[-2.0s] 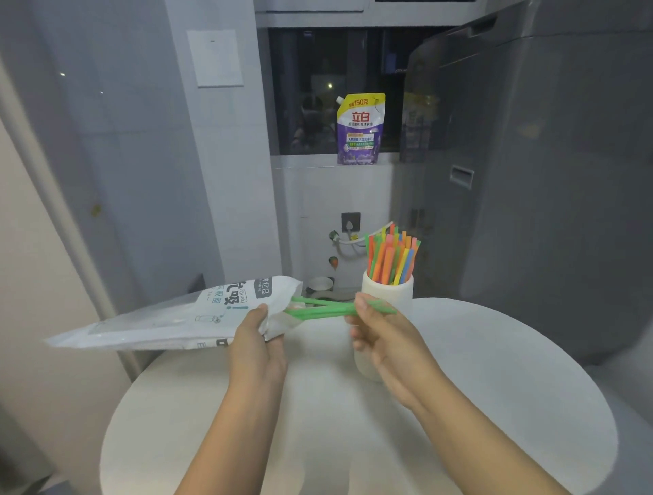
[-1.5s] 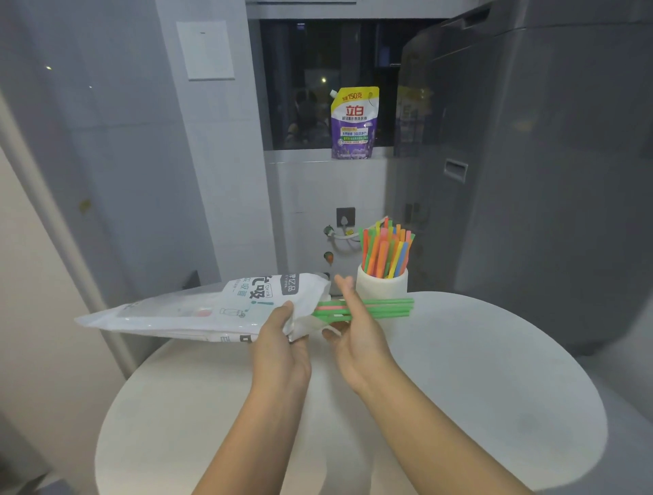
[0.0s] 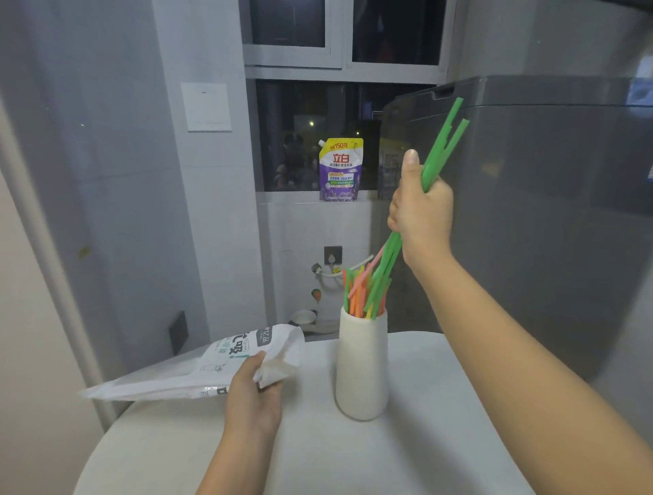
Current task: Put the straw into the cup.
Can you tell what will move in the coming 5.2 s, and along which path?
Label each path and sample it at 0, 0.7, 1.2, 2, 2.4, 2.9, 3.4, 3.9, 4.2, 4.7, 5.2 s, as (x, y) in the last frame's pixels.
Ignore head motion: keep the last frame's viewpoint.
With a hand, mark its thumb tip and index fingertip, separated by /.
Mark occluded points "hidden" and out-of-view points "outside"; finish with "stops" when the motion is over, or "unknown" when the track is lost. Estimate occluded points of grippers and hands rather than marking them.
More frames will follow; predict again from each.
white plastic straw wrapper: (204, 367) (207, 366) (211, 363) (216, 363) stops
bunch of thin green straws with one pink: (413, 209) (391, 205) (382, 206) (385, 222) (382, 211) (364, 217) (371, 234) (373, 250) (380, 243) (380, 246) (376, 257)
left hand: (267, 352)/(256, 354) (266, 352)/(258, 351) (270, 349)/(263, 347) (275, 348)/(272, 341) (273, 349)/(269, 336) (273, 351)/(269, 338) (276, 352)/(271, 344) (274, 350)/(265, 334) stops
right hand: (410, 150)/(398, 186) (376, 137)/(374, 179) (362, 150)/(363, 189) (363, 178)/(364, 203) (363, 161)/(361, 187) (336, 172)/(340, 200) (346, 201)/(351, 229) (357, 228)/(350, 255) (361, 228)/(356, 247) (361, 237)/(352, 262) (360, 247)/(347, 273)

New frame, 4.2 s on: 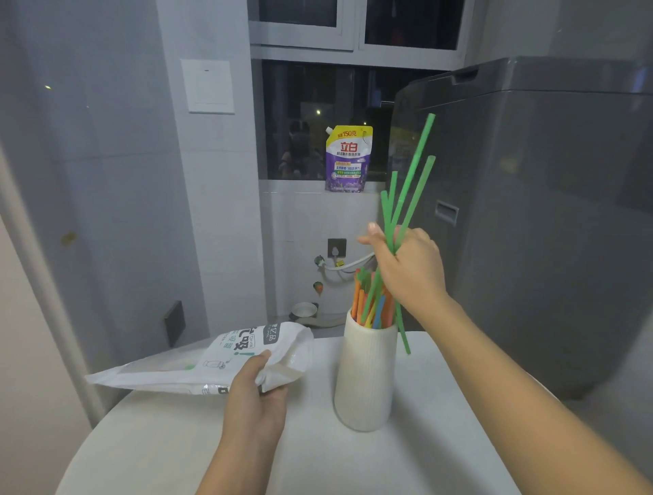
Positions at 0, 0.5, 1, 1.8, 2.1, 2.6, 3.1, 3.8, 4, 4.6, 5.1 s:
bunch of thin green straws with one pink: (393, 240) (392, 243) (387, 254) (388, 254) (392, 255) (405, 255) (404, 235) (435, 229) (422, 241) (396, 264) (412, 258)
left hand: (272, 352)/(264, 334) (273, 351)/(265, 331) (273, 352)/(264, 333) (274, 350)/(268, 333) (277, 350)/(270, 332) (278, 348)/(268, 331) (275, 349)/(279, 339) (278, 349)/(275, 336) stops
right hand: (373, 222)/(365, 242) (372, 231)/(361, 259) (369, 243)/(354, 271) (367, 242)/(365, 267) (370, 245)/(371, 266) (378, 266)/(380, 232) (388, 234)/(378, 249) (407, 232)/(409, 243) (399, 242)/(403, 250) (366, 274)/(383, 263) (391, 242)/(392, 249)

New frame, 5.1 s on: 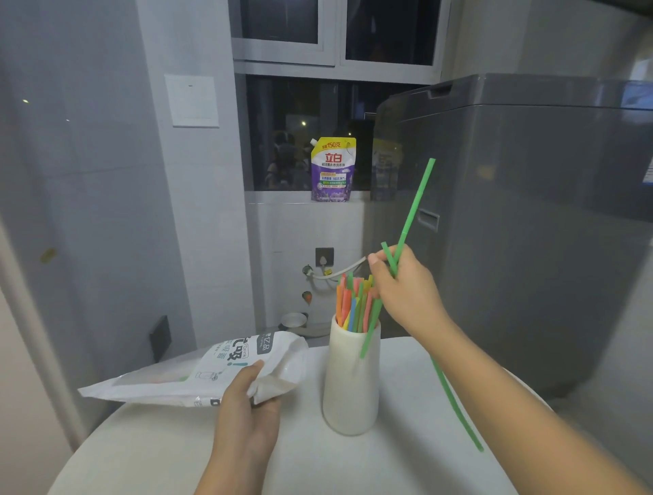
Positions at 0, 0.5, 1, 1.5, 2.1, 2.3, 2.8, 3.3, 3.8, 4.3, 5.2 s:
bunch of thin green straws with one pink: (394, 265) (389, 249) (372, 262) (360, 288) (393, 275) (411, 248) (399, 241) (406, 244) (393, 258) (384, 250) hidden
right hand: (374, 250)/(375, 257) (373, 248)/(372, 252) (361, 252)/(366, 259) (364, 279)/(351, 255) (408, 192)/(386, 244) (429, 162)/(404, 216) (430, 161)/(400, 215) (437, 161)/(407, 216) (404, 182)/(384, 232) (387, 176)/(377, 221) (345, 287)/(340, 266)

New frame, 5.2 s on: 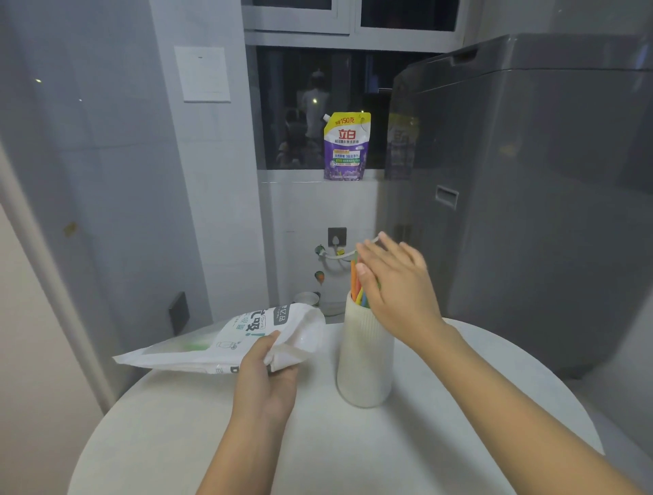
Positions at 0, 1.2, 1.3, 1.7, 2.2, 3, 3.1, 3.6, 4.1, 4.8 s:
white plastic straw wrapper: (229, 342) (186, 257) (191, 253) (177, 283) (206, 327) (247, 423) (249, 391) stops
thick green straw and pink straw pair: hidden (327, 382) (324, 385) (319, 366) (340, 328) (389, 308) (372, 322) (378, 303) (402, 258) (426, 236)
left hand: (283, 334)/(274, 320) (280, 303)/(260, 277) (275, 300)/(259, 272) (243, 301)/(236, 278) (255, 319)/(248, 299) (272, 364)/(248, 346) (298, 339)/(308, 333) (369, 318)/(389, 327) (363, 303)/(381, 314) (392, 264)/(371, 227)
right hand: (362, 261)/(356, 241) (317, 361)/(307, 377) (312, 370)/(302, 380) (321, 363)/(317, 366) (366, 318)/(360, 311) (402, 248)/(401, 269) (382, 257)/(386, 278) (379, 281)/(359, 279) (381, 270)/(368, 271) (405, 246)/(399, 247)

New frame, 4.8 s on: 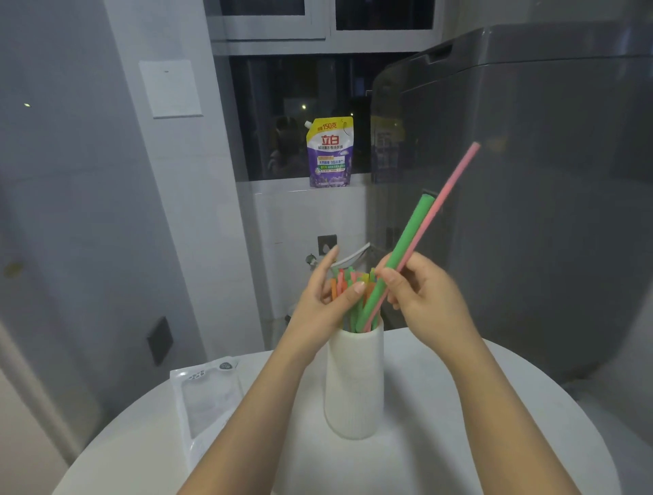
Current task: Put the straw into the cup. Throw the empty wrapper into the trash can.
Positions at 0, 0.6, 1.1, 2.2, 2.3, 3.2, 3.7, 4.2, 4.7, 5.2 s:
white plastic straw wrapper: (212, 418) (212, 418) (212, 418) (212, 418) (213, 470) outside outside outside outside outside
thick green straw and pink straw pair: (402, 255) (358, 297) (355, 316) hidden hidden hidden hidden hidden hidden hidden
left hand: (369, 287)/(346, 245) (343, 274)/(344, 260) (348, 249)/(368, 226) (252, 378)/(248, 351) (231, 417)/(220, 391) outside outside outside outside outside
right hand: (381, 266)/(376, 268) (354, 256)/(362, 211) (368, 279)/(360, 252) (295, 360)/(278, 336) (271, 399)/(257, 372) outside outside outside outside outside

